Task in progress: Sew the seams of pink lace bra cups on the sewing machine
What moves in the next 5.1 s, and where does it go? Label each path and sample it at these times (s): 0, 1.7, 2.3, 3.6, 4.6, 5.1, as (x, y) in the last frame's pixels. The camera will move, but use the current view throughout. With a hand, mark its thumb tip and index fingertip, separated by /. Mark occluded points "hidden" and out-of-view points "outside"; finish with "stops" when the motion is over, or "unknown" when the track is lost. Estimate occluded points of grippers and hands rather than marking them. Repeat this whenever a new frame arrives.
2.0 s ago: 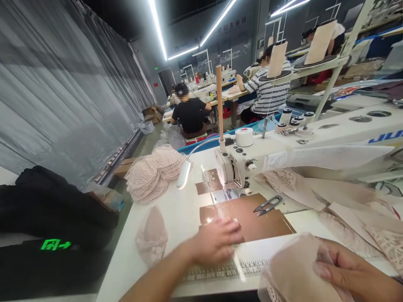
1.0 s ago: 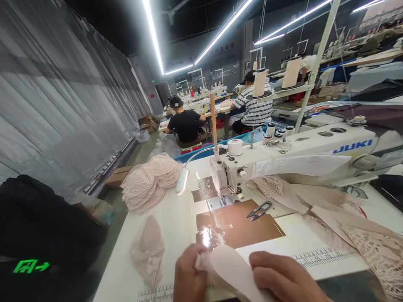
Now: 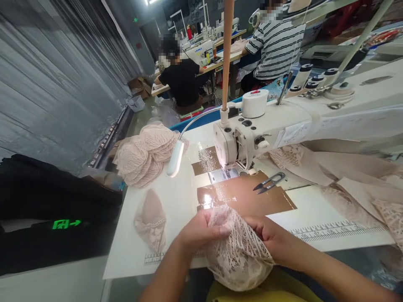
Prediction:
pink lace bra cup: (238, 250) (251, 253) (230, 230) (228, 258) (227, 247) (210, 188)
left hand: (228, 231)/(233, 222) (227, 228)/(213, 244) (211, 241)/(230, 221) (222, 241)/(222, 241) (217, 214)/(215, 221) (236, 189)/(232, 198)

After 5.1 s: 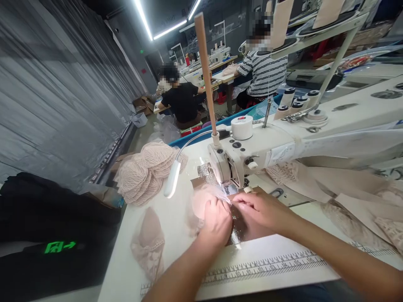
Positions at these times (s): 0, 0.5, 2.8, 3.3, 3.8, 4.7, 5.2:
pink lace bra cup: (207, 208) (216, 213) (171, 235) (180, 222) (156, 233) stops
pink lace bra cup: (149, 243) (149, 243) hidden (238, 260) (224, 250) (236, 273) (231, 265)
left hand: (235, 207)/(231, 218) (228, 207)/(235, 202) (169, 274)/(173, 275) (203, 234)/(204, 226) outside/(215, 241) outside/(210, 236) (228, 297)/(234, 269)
right hand: (242, 205)/(236, 211) (245, 206)/(233, 206) (205, 257)/(197, 216) (233, 237)/(224, 234) (239, 283)/(245, 289) (231, 291)/(228, 289) (233, 264)/(237, 251)

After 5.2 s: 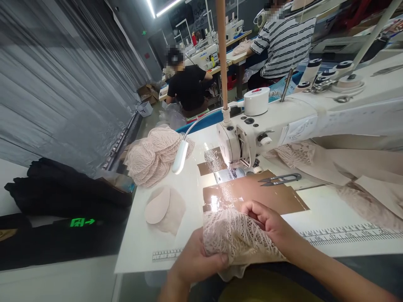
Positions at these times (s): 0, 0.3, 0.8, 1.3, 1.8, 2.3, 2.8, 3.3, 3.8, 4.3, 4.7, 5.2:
pink lace bra cup: (236, 240) (229, 231) (225, 222) (224, 217) (231, 223) (232, 239) (234, 242) (235, 244) (234, 242) (237, 240) (181, 192) (218, 190)
left hand: (233, 262)/(240, 241) (229, 248)/(231, 228) (209, 225)/(205, 198) (226, 230)/(214, 198) (215, 229)/(213, 216) (232, 245)/(229, 234) (234, 248)/(230, 238) (235, 250)/(224, 239) (226, 225)/(226, 230) (231, 217)/(227, 224) (179, 180)/(178, 190) (249, 198)/(246, 200)
right hand: (239, 236)/(244, 226) (245, 222)/(242, 231) (241, 220)/(260, 225) (240, 208)/(228, 204) (248, 211)/(253, 218) (231, 236)/(235, 234) (231, 236)/(226, 222) (228, 222)/(242, 232) (229, 216)/(244, 225) (232, 211)/(230, 204) (266, 187)/(261, 187) (253, 191)/(242, 194)

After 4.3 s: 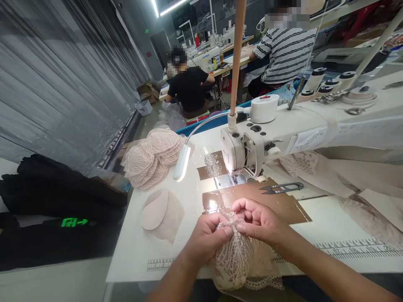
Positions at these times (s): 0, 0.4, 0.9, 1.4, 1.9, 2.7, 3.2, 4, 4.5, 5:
pink lace bra cup: (239, 254) (181, 198) (218, 197) (220, 195) (220, 191) (218, 192) (235, 226) (237, 218) (228, 207) (224, 206)
left hand: (234, 229)/(229, 235) (180, 186)/(177, 196) (251, 206)/(247, 208) (235, 194)/(242, 189) (234, 189)/(240, 186) (221, 203)/(231, 195) (231, 212)/(235, 201) (237, 201)/(237, 185) (231, 203)/(238, 195) (230, 203)/(231, 208)
right hand: (235, 222)/(232, 213) (271, 197)/(265, 197) (255, 200)/(243, 202) (255, 194)/(240, 191) (255, 193)/(240, 189) (253, 195)/(239, 197) (251, 199)/(243, 202) (256, 194)/(250, 200) (256, 194)/(248, 199) (261, 208)/(245, 203)

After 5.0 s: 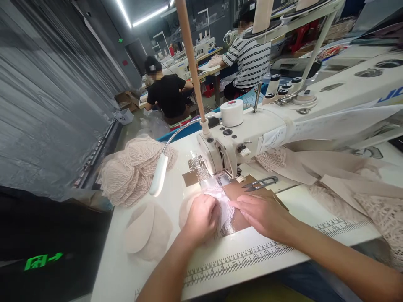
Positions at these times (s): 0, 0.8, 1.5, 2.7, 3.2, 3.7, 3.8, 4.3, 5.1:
pink lace bra cup: (211, 211) (207, 211) (208, 212) (199, 191) (195, 187) (195, 186) (195, 186) (196, 197) (218, 218)
left hand: (216, 207)/(217, 212) (223, 218)/(231, 209) (218, 215)/(228, 200) (216, 198)/(224, 192) (213, 190)/(219, 185) (212, 190)/(219, 183) (212, 190)/(219, 183) (211, 193)/(214, 186) (225, 209)/(219, 211)
right hand: (244, 208)/(230, 204) (253, 218)/(235, 217) (255, 213)/(237, 212) (238, 194)/(228, 197) (237, 192)/(222, 189) (236, 191)/(223, 190) (236, 190)/(223, 190) (235, 190)/(223, 191) (236, 192)/(229, 198)

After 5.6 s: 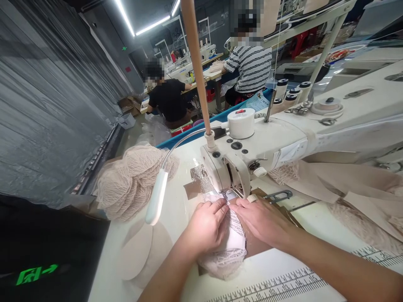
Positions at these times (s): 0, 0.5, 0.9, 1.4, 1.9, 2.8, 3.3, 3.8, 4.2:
pink lace bra cup: (221, 235) (214, 221) (212, 216) (207, 208) (204, 209) (204, 210) (207, 212) (206, 210) (204, 210)
left hand: (225, 223)/(231, 207) (217, 219)/(229, 206) (221, 217)/(231, 206) (219, 210)/(223, 198) (222, 219)/(230, 209) (226, 220)/(227, 216) (226, 217)/(229, 205) (229, 224)/(230, 216) (225, 216)/(225, 220)
right hand: (243, 210)/(235, 214) (243, 210)/(230, 207) (242, 209)/(231, 209) (242, 209)/(228, 205) (242, 212)/(231, 213) (248, 216)/(234, 218) (244, 210)/(231, 209) (244, 210)/(233, 212) (235, 211)/(234, 215)

